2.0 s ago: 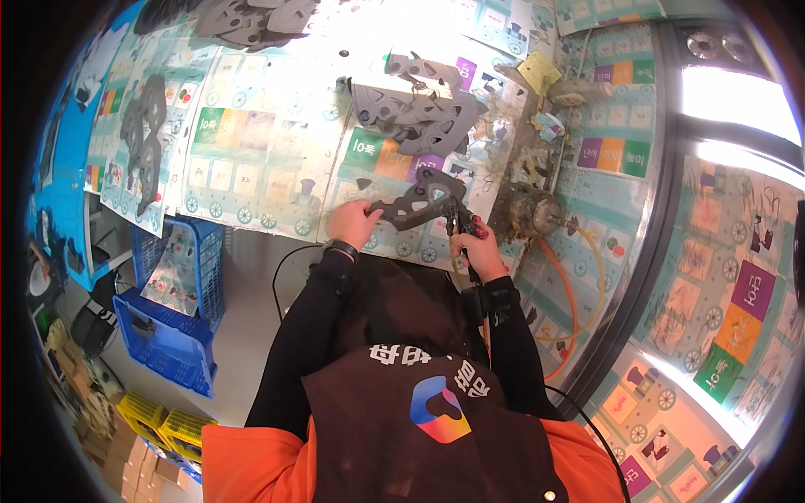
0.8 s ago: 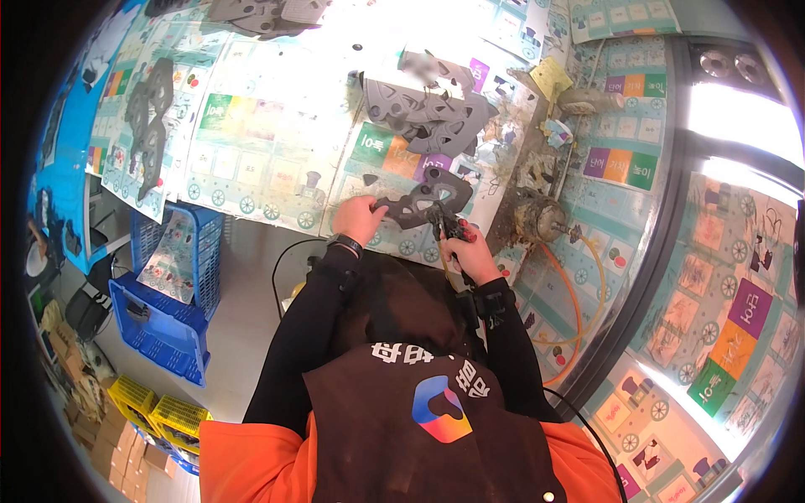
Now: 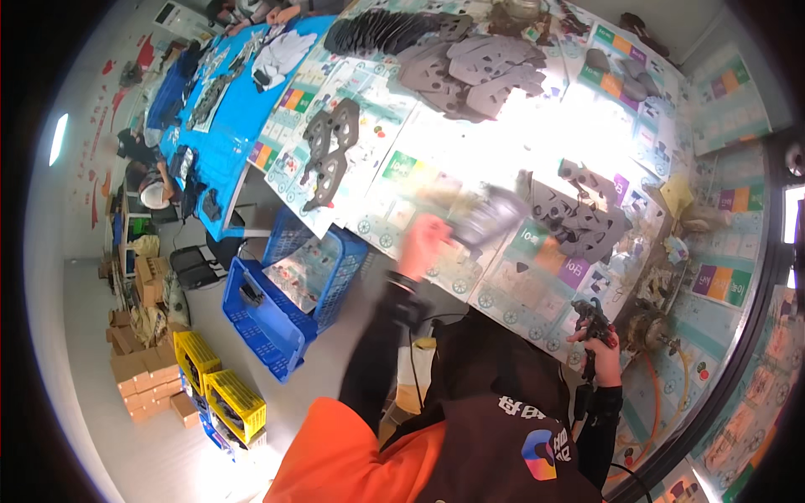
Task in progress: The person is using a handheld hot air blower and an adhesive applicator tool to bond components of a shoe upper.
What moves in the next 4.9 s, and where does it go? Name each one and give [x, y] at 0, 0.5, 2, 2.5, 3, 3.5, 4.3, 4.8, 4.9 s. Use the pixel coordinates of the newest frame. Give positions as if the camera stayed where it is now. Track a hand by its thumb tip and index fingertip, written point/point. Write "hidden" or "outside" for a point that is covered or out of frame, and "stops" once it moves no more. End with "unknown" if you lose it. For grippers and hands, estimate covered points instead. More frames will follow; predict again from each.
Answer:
black and red adhesive spray gun: [594, 324] [597, 326] [558, 329] [567, 326] [580, 322] [592, 317] [601, 314] [596, 311] [595, 311]
gray perforated shoe upper piece: [488, 219] [355, 114] stops
gray perforated shoe upper piece: hidden [570, 227] [561, 290] stops
left hand: [444, 230]/[443, 232] [542, 236]/[522, 222] [522, 299]/[510, 296] stops
right hand: [589, 343]/[585, 325] [590, 346]/[589, 329] [553, 342]/[551, 333] [560, 340]/[559, 328] [573, 337]/[572, 331] [583, 331]/[583, 324] [591, 325]/[592, 318] [585, 321]/[587, 315] [584, 321]/[586, 315]

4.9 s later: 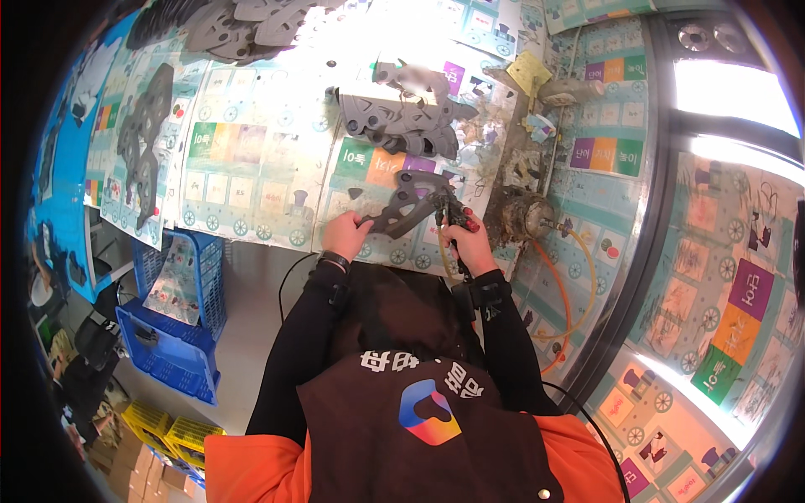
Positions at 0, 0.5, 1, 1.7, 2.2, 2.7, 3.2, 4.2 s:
black and red adhesive spray gun: [455, 214] [454, 220] [445, 223] [438, 233] [426, 237] [470, 220] [467, 225] [459, 240]
gray perforated shoe upper piece: [410, 202] [409, 203] [410, 203] [409, 204] [409, 204] [244, 127] [148, 107] [148, 107]
gray perforated shoe upper piece: hidden hidden hidden hidden hidden hidden [396, 123] [402, 203]
right hand: [446, 229]/[446, 222] [447, 238]/[446, 230] [440, 239]/[439, 232] [435, 251]/[433, 243] [428, 257]/[423, 247] [476, 242]/[466, 224] [463, 252]/[455, 233] [457, 261]/[450, 244]

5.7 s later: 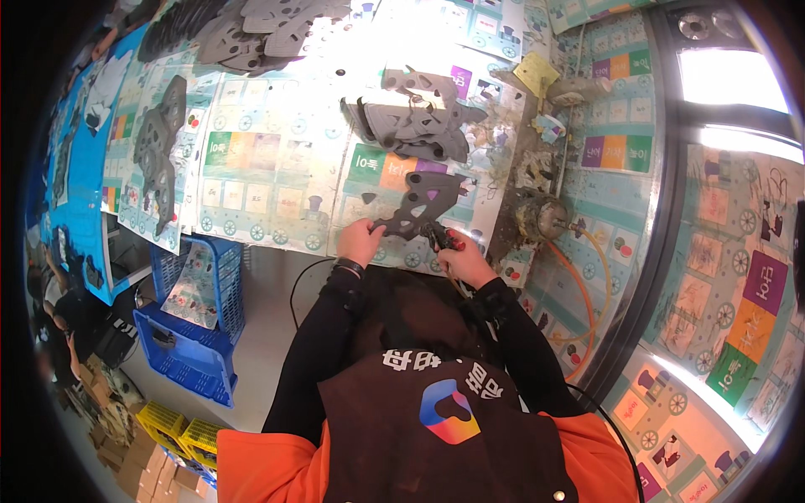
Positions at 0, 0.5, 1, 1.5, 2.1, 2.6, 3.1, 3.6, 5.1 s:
black and red adhesive spray gun: [441, 238] [455, 231] [464, 222] [475, 217] [469, 210] [460, 213] [466, 221] [450, 226] [462, 234]
right hand: [441, 256]/[437, 246] [452, 249]/[448, 241] [462, 239]/[460, 231] [468, 233]/[467, 226] [464, 227]/[463, 219] [455, 230]/[454, 222] [460, 240]/[459, 232] [448, 243]/[445, 236] [447, 254]/[439, 236]

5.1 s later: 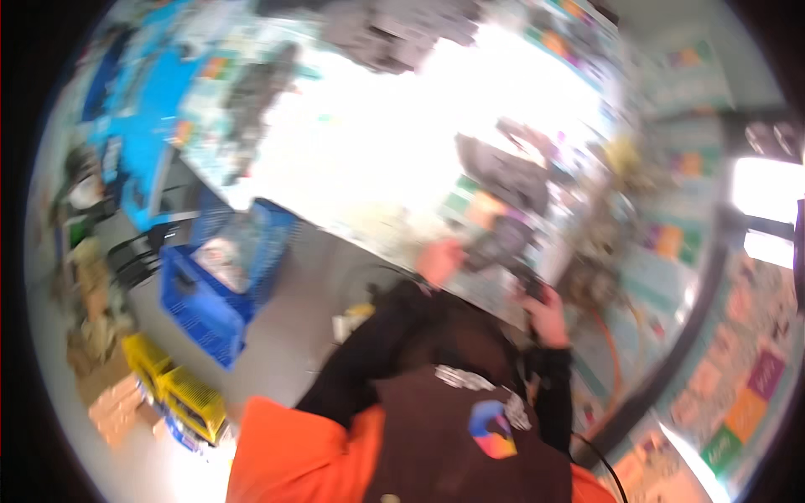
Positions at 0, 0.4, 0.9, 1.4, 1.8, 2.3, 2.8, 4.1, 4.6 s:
black and red adhesive spray gun: [530, 282] [553, 273] [542, 291] [512, 290] [497, 280] [493, 278] [495, 276] [523, 267] [536, 260]
gray perforated shoe upper piece: [497, 243] [270, 99] [256, 93] stops
gray perforated shoe upper piece: hidden hidden [506, 166] [487, 239] [490, 241] [490, 242] [489, 242] [489, 242] hidden
left hand: [455, 250]/[447, 247] [269, 146]/[254, 147] [500, 172]/[486, 177] [448, 247]/[439, 251] stops
right hand: [512, 296]/[508, 278] [546, 294]/[543, 274] [535, 312]/[536, 294] [513, 307]/[513, 290] [496, 295]/[493, 286] [489, 294]/[487, 286] [490, 293]/[487, 285] [517, 281]/[515, 275] [527, 276]/[527, 269]

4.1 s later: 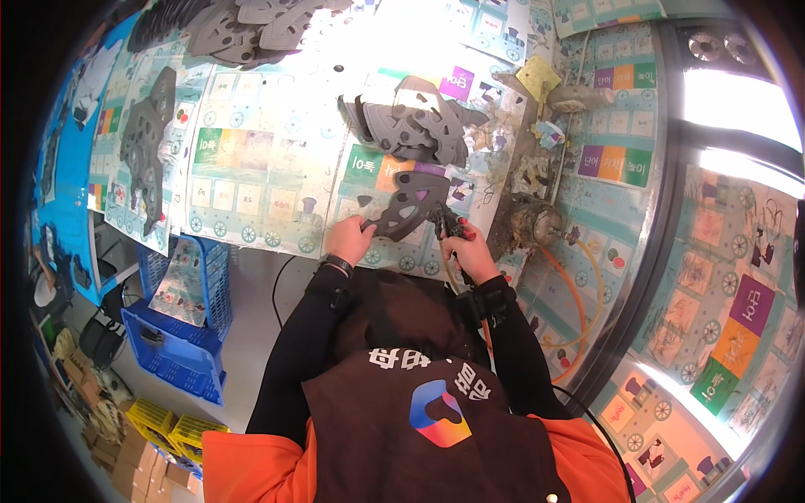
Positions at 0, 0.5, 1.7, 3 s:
black and red adhesive spray gun: [450, 225] [463, 215] [453, 220] [431, 233]
right hand: [448, 242]/[445, 235] [458, 234]/[456, 227] [450, 238]/[448, 231] [430, 251]/[426, 245]

